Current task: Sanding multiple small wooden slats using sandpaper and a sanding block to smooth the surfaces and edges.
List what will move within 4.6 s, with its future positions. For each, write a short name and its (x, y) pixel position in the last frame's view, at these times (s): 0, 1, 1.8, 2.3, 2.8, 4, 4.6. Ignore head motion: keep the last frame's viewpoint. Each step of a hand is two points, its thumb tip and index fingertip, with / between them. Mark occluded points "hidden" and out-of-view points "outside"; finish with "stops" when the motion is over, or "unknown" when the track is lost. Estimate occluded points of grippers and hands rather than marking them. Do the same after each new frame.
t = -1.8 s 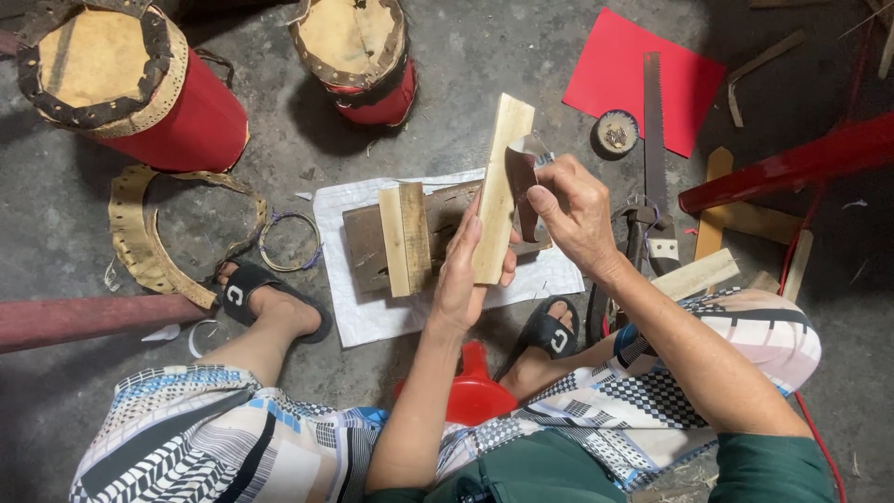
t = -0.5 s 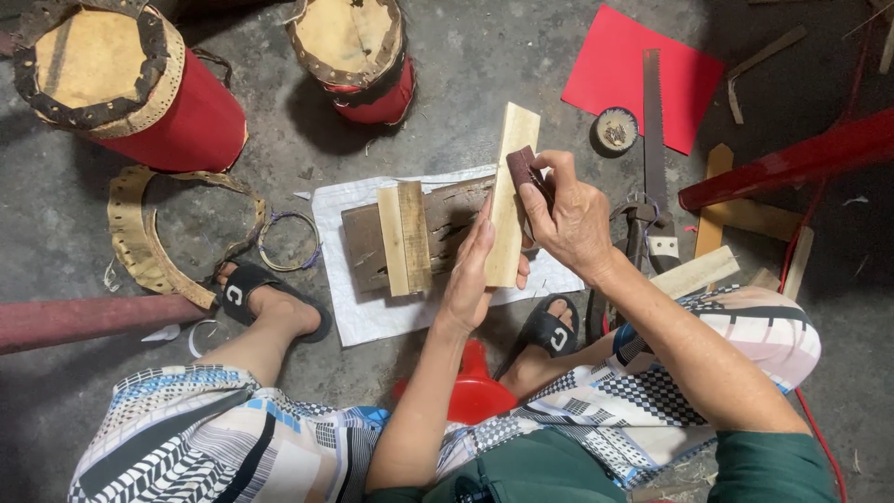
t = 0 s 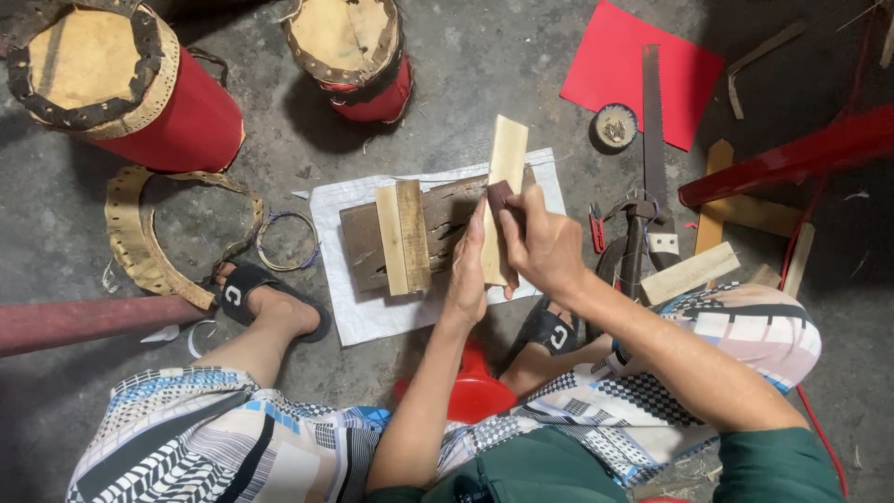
folded maroon sandpaper: (504, 221) (498, 205) (540, 112) (492, 194) (534, 124) (517, 144) (520, 150)
left hand: (472, 214)/(491, 187) (474, 226)/(496, 202) (490, 231)/(511, 196) (469, 227)/(497, 202) (489, 234)/(509, 197) (480, 234)/(497, 196) (482, 233)/(500, 195)
right hand: (504, 214)/(515, 204) (488, 193)/(505, 197) (546, 103)/(553, 103) (491, 183)/(494, 192) (546, 108)/(547, 121) (528, 125)/(530, 140) (534, 130)/(537, 151)

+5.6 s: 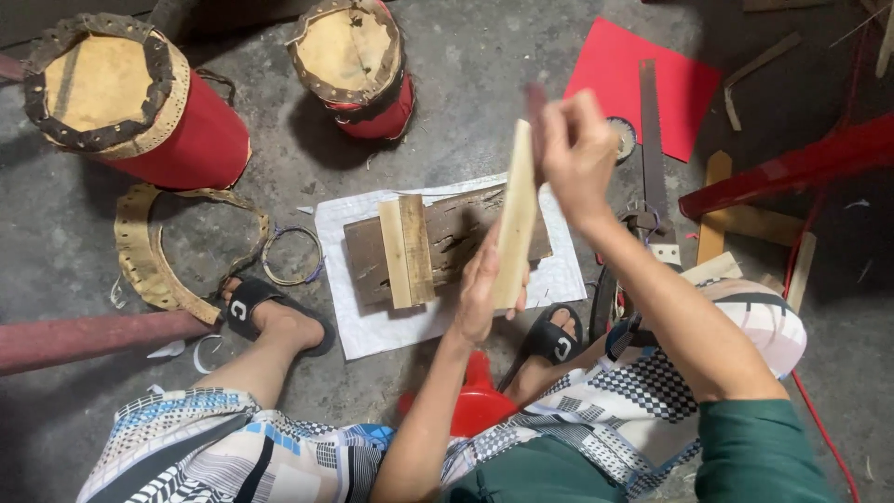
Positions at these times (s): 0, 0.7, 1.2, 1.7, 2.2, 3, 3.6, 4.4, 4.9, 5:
pale wooden slat: (517, 215) (513, 213) (486, 205) (486, 204) (499, 209) (501, 216) (495, 210) (507, 219) stops
folded maroon sandpaper: (536, 126) (537, 148) (482, 227) (484, 218) (503, 172) (506, 175) (496, 212) (519, 174) (493, 198) (496, 183)
left hand: (494, 245)/(510, 205) (488, 244)/(504, 206) (457, 237)/(476, 205) (463, 234)/(491, 212) (475, 237)/(495, 207) (477, 244)/(500, 215) (475, 240)/(488, 206) (485, 248)/(505, 217) (473, 244)/(489, 205) (476, 247)/(494, 211)
right hand: (550, 114)/(552, 124) (548, 129)/(545, 138) (485, 218)/(490, 227) (485, 204)/(497, 218) (510, 152)/(522, 171) (516, 153)/(522, 172) (501, 194)/(512, 214) (526, 153)/(532, 172) (495, 189)/(505, 207) (500, 171)/(512, 184)

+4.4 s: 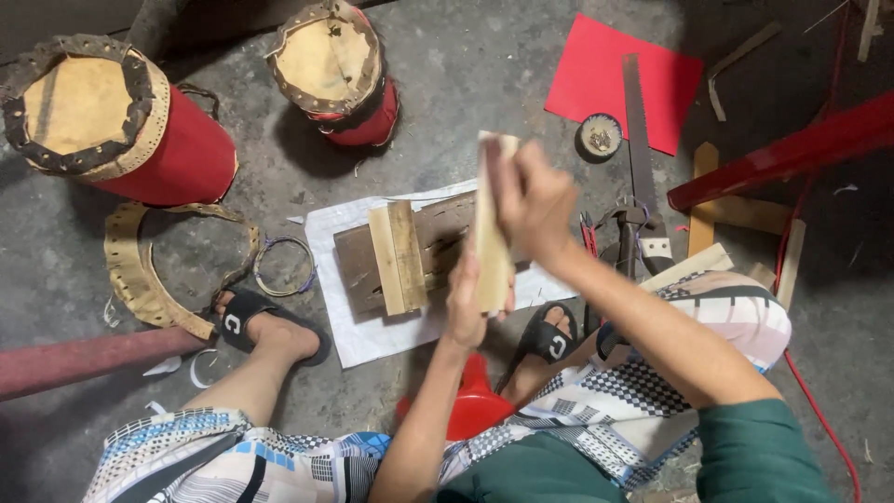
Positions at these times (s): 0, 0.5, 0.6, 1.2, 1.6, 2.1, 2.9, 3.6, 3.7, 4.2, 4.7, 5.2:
pale wooden slat: (490, 222) (480, 219) (483, 223) (485, 220) (467, 212) (498, 221) (492, 224) (488, 220) (494, 220) (465, 209) (416, 207) (417, 208)
folded maroon sandpaper: (497, 177) (473, 203) (476, 187) (483, 186) (467, 228) (502, 147) (499, 166) (525, 119) (552, 111) (552, 138) (525, 177) (508, 211)
left hand: (469, 252)/(489, 220) (456, 249)/(471, 209) (459, 252)/(477, 214) (462, 251)/(477, 213) (445, 243)/(458, 208) (472, 250)/(491, 215) (467, 249)/(489, 215) (456, 248)/(482, 214) (455, 249)/(487, 217) (475, 253)/(474, 238) (443, 238)/(431, 220) (436, 234)/(435, 222)
right hand: (503, 156)/(510, 175) (475, 193)/(486, 211) (479, 175)/(491, 187) (482, 177)/(494, 189) (469, 218)/(484, 230) (510, 133)/(515, 148) (497, 141)/(510, 166) (535, 101)/(539, 114) (567, 88)/(570, 102) (560, 117)/(552, 118) (518, 167)/(500, 177) (495, 190)/(484, 205)

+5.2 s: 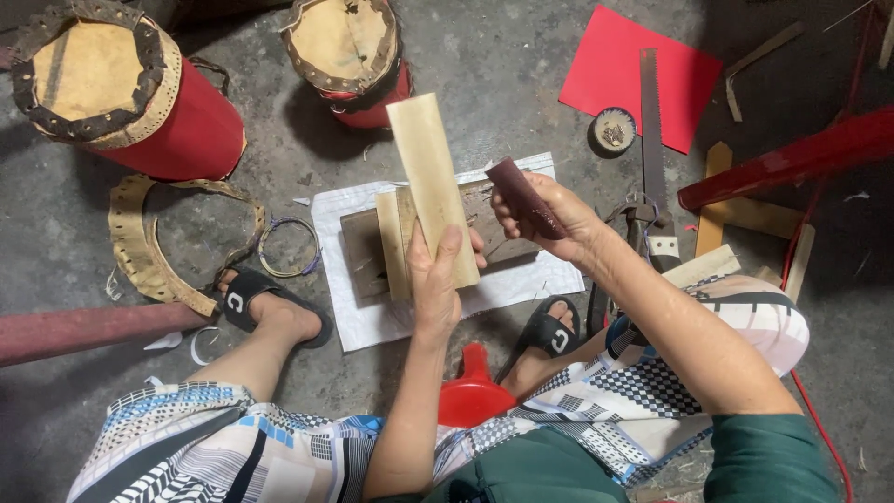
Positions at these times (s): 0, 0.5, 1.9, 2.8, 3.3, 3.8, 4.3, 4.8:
pale wooden slat: (433, 191) (475, 211) (513, 237) (531, 221) (508, 215) (520, 225) (514, 224) (506, 217)
folded maroon sandpaper: (525, 200) (511, 222) (568, 187) (546, 134) (487, 217) (527, 136) (525, 153) (490, 204)
left hand: (452, 219)/(450, 207) (474, 228)/(443, 178) (465, 244)/(496, 215) (504, 238)/(531, 218) (477, 237)/(509, 232) (495, 234)/(526, 219) (489, 235)/(516, 219) (481, 236)/(504, 220)
right hand: (513, 177)/(501, 192) (497, 202)/(498, 220) (551, 163)/(556, 182) (567, 111)/(572, 120) (495, 200)/(505, 213) (535, 110)/(544, 110) (538, 133)/(540, 138) (498, 192)/(502, 194)

